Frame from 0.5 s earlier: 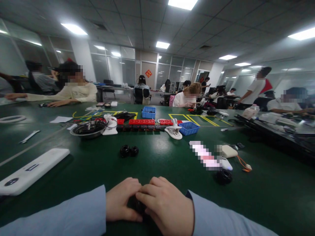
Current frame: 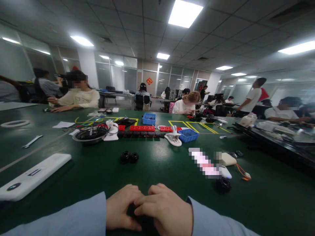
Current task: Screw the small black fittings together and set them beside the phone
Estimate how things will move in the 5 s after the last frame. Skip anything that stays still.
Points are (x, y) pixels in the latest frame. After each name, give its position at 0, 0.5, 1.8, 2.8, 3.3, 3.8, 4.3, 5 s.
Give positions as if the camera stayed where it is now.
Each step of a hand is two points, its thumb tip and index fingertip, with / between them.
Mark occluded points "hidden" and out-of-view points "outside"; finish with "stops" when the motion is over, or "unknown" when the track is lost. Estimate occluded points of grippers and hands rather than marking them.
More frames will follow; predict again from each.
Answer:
left hand: (144, 235)/(139, 215) (143, 233)/(141, 213) (144, 231)/(144, 210) unknown
right hand: (149, 221)/(136, 218) (136, 228)/(143, 229) (137, 225)/(142, 202) (141, 225)/(139, 204) (149, 223)/(135, 210) (146, 224)/(133, 219) (140, 232)/(140, 235) outside/(135, 234)

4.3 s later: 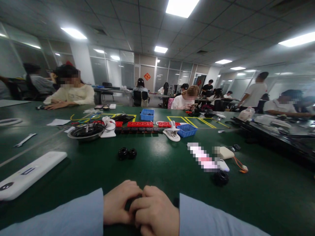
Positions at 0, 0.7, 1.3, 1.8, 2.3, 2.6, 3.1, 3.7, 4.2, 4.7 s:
black threaded plastic fitting: (134, 206) (134, 206) (139, 204) (138, 206) (138, 207) (138, 209) (136, 209) (133, 207) (135, 206) (141, 204)
right hand: (138, 227)/(138, 230) (138, 232)/(133, 229) (139, 214)/(142, 199) (139, 216)/(145, 204) (142, 218)/(142, 205) (145, 219)/(139, 208) (144, 222)/(135, 214) (142, 224)/(138, 230) (136, 235)/outside (132, 220)/(135, 193)

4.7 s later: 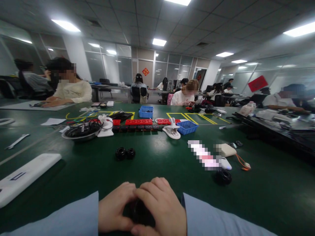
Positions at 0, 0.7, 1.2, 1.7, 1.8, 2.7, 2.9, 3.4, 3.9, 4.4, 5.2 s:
black threaded plastic fitting: (139, 212) (138, 211) (138, 212) (137, 214) (136, 214) (132, 212) (133, 212) (135, 211) (138, 209) (138, 211) (136, 213)
right hand: (129, 231)/(132, 199) (127, 226)/(138, 200) (128, 229)/(137, 201) (138, 231)/(134, 206) (140, 231)/(132, 207) (141, 225)/(133, 232) (136, 235)/(134, 235) outside outside (128, 225)/(138, 203) (134, 230)/(136, 200)

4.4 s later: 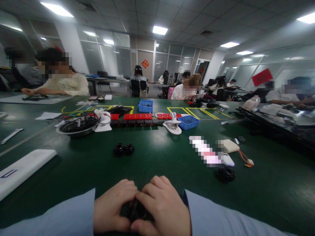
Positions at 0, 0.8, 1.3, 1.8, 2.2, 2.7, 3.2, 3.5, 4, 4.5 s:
black threaded plastic fitting: (137, 210) (135, 212) (133, 215) (131, 213) (131, 212) (130, 211) (137, 212) stops
left hand: (137, 229)/(135, 210) (136, 231)/(138, 210) (136, 234)/(139, 210) (139, 233)/(132, 214) (137, 231)/(136, 212) (139, 227)/(137, 213) (137, 232)/(138, 208) (137, 229)/(135, 210) (130, 228)/(134, 210) (133, 230)/(137, 210)
right hand: (126, 228)/(136, 202) (132, 231)/(134, 199) (134, 227)/(128, 209) (137, 235)/(129, 231) (132, 235)/(129, 232) (129, 235)/(120, 226) (126, 233)/(134, 198) (135, 229)/(138, 203) (135, 228)/(138, 202) (139, 227)/(134, 204)

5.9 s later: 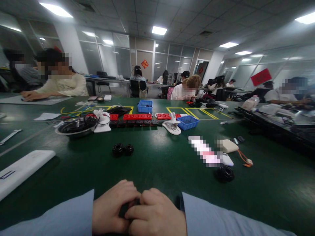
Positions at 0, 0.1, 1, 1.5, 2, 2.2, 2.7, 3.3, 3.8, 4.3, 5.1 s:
black threaded plastic fitting: (130, 210) (130, 210) (138, 213) (142, 200) (143, 207) (144, 207) (144, 205) (146, 201) (148, 199) (147, 192) (149, 200)
right hand: (124, 234)/(133, 229) (125, 235)/(134, 231) (141, 214)/(133, 202) (147, 209)/(142, 183) (145, 232)/(134, 197) (144, 232)/(136, 201) (144, 228)/(139, 204) (144, 230)/(138, 203) (143, 226)/(141, 202) (141, 217)/(142, 192) (142, 220)/(141, 192)

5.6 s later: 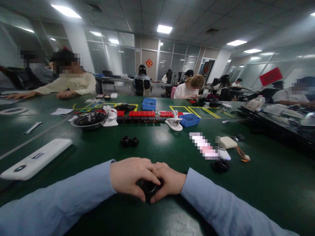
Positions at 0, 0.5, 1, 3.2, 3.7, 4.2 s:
black threaded plastic fitting: (149, 187) (151, 189) (151, 179) hidden (150, 180) (151, 183)
left hand: (144, 203)/(160, 185) (143, 199)/(160, 187) (148, 193)/(153, 176) (156, 149)/(141, 166) (158, 168)/(149, 173) (144, 193)/(159, 180)
right hand: (152, 206)/(145, 185) (154, 209)/(144, 185) (150, 199)/(144, 178) unknown

